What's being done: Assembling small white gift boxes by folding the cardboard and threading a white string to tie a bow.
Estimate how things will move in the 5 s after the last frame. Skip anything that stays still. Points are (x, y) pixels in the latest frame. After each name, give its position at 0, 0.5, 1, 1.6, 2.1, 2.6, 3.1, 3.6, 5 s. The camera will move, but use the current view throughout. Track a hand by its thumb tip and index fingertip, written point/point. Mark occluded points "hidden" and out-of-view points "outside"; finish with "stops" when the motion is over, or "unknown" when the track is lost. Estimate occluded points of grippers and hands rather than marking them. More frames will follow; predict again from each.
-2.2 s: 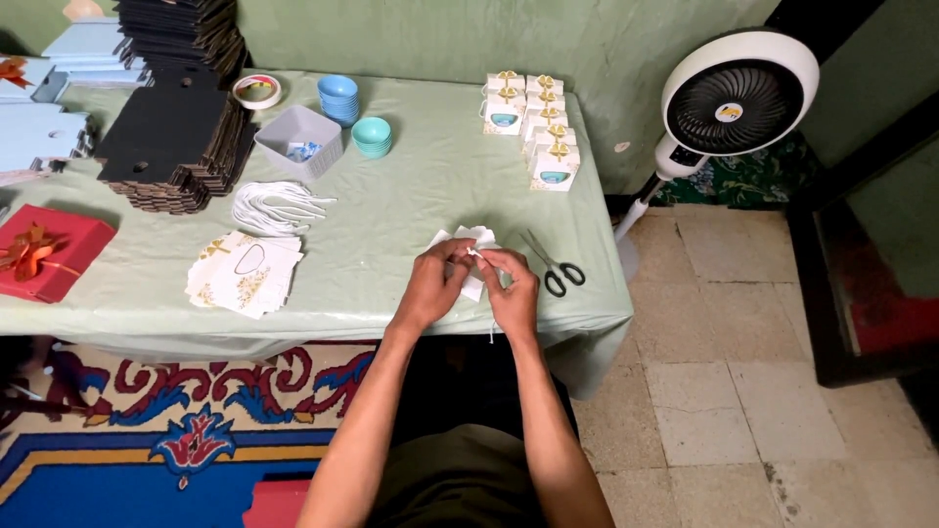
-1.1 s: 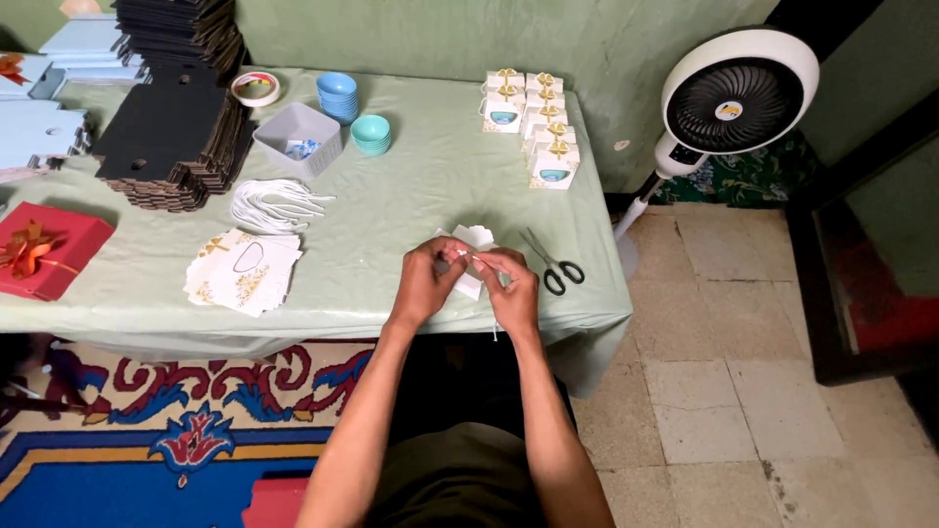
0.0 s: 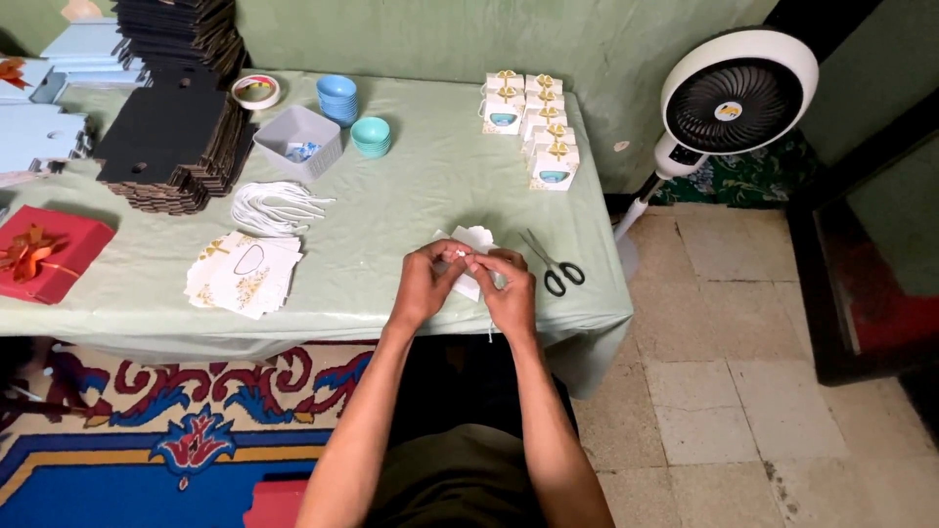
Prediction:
white string: (468, 258) (471, 261) (470, 262) (475, 264) (490, 302) (510, 294) (522, 305) (531, 305) (516, 312)
left hand: (472, 263)/(474, 253) (469, 264)/(471, 255) (465, 260)/(465, 253) (471, 258)/(469, 251) (468, 261)/(469, 256) (470, 271)/(471, 261) (480, 275)/(478, 259) (425, 286)/(442, 252) (453, 286)/(459, 283)
right hand: (471, 266)/(472, 257) (478, 273)/(476, 267) (478, 271)/(473, 268) (479, 271)/(480, 263) (489, 288)/(498, 275) (522, 303)/(526, 293) (539, 317)/(544, 307) (539, 323)/(545, 317) (521, 363)/(498, 351)

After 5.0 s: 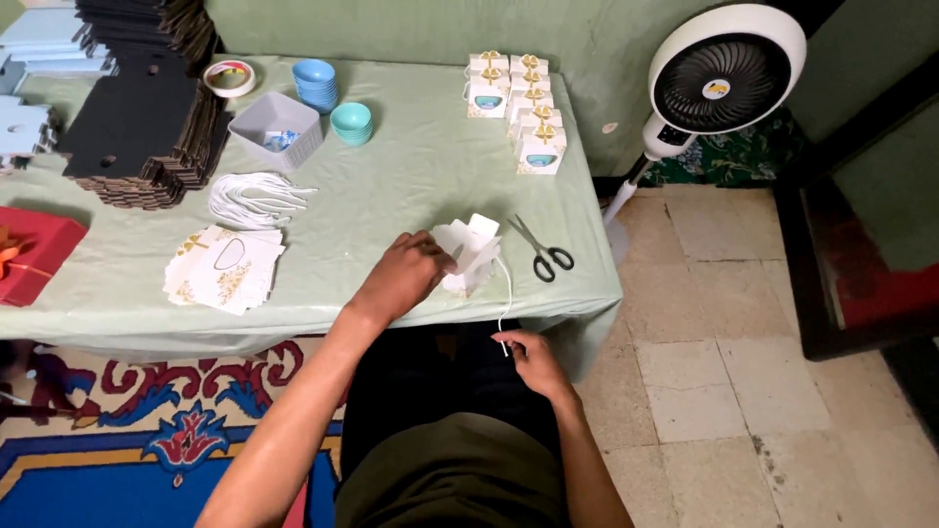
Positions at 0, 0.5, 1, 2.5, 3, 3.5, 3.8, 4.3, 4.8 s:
white string: (508, 299) (491, 299) (493, 281) (485, 269) (483, 267) (484, 265) stops
left hand: (443, 274)/(449, 271) (456, 270)/(447, 280) (474, 262)/(473, 267) (478, 257)/(470, 269) (480, 257)/(473, 269) (483, 257)/(483, 268) (485, 258)/(483, 267) (475, 257)/(488, 261) (477, 258)/(486, 255)
right hand: (514, 349)/(491, 339) (493, 328)/(492, 320) (486, 290)/(491, 272) (483, 270)/(480, 266) stops

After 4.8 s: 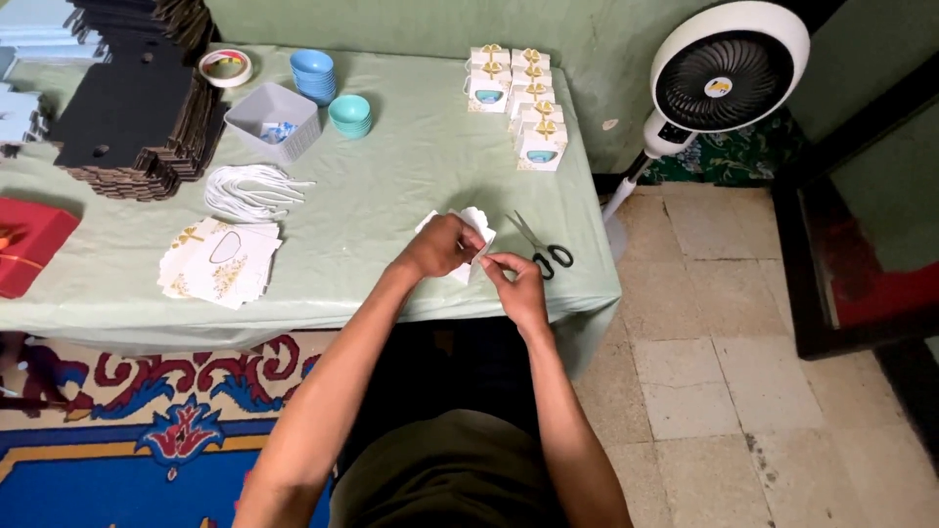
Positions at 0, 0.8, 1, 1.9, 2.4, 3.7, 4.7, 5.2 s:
white string: (478, 257) (478, 254) (476, 248) (474, 236) (469, 235) (469, 232) (469, 246) (467, 240)
left hand: (475, 255)/(485, 251) (473, 250)/(483, 252) (466, 242)/(480, 242) (460, 228)/(471, 217) (469, 238)/(473, 233) (461, 236)/(467, 230) (463, 246)/(472, 240) (465, 246)/(457, 247)
right hand: (480, 260)/(479, 256) (488, 259)/(489, 259) (488, 257)/(498, 244) (475, 248)/(475, 241) (469, 247)/(471, 240) (474, 234)/(470, 221) (474, 241)/(472, 233) (473, 242)/(467, 235)

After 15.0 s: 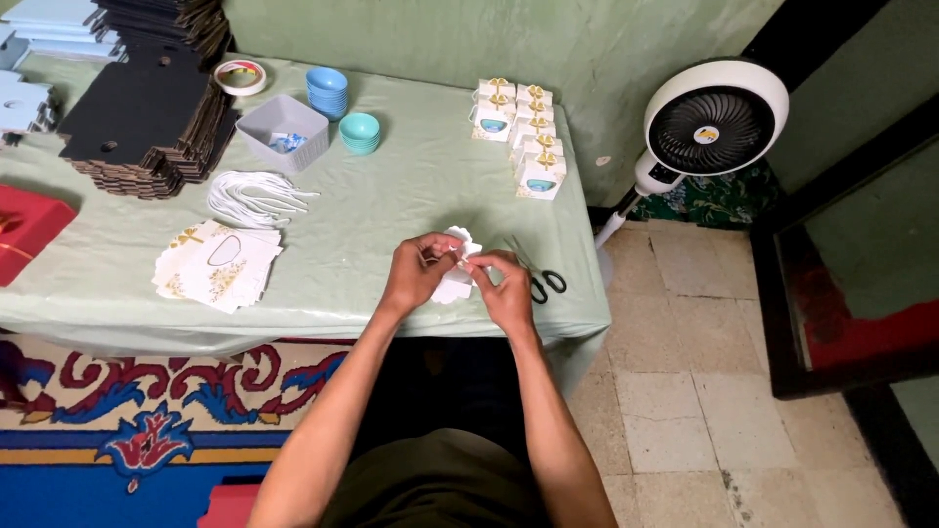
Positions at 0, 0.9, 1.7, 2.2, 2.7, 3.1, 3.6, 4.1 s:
left hand: (460, 256)/(462, 245) (466, 259)/(463, 240) (463, 254)/(462, 251) (463, 252)/(462, 251) (470, 258)/(465, 254) (468, 267)/(470, 256) (457, 265)/(459, 254) (464, 276)/(462, 264)
right hand: (466, 267)/(467, 260) (465, 265)/(467, 257) (464, 268)/(463, 264) (465, 271)/(464, 269) (470, 271)/(471, 261) (477, 287)/(487, 270) (454, 297)/(495, 264) (448, 291)/(483, 269)

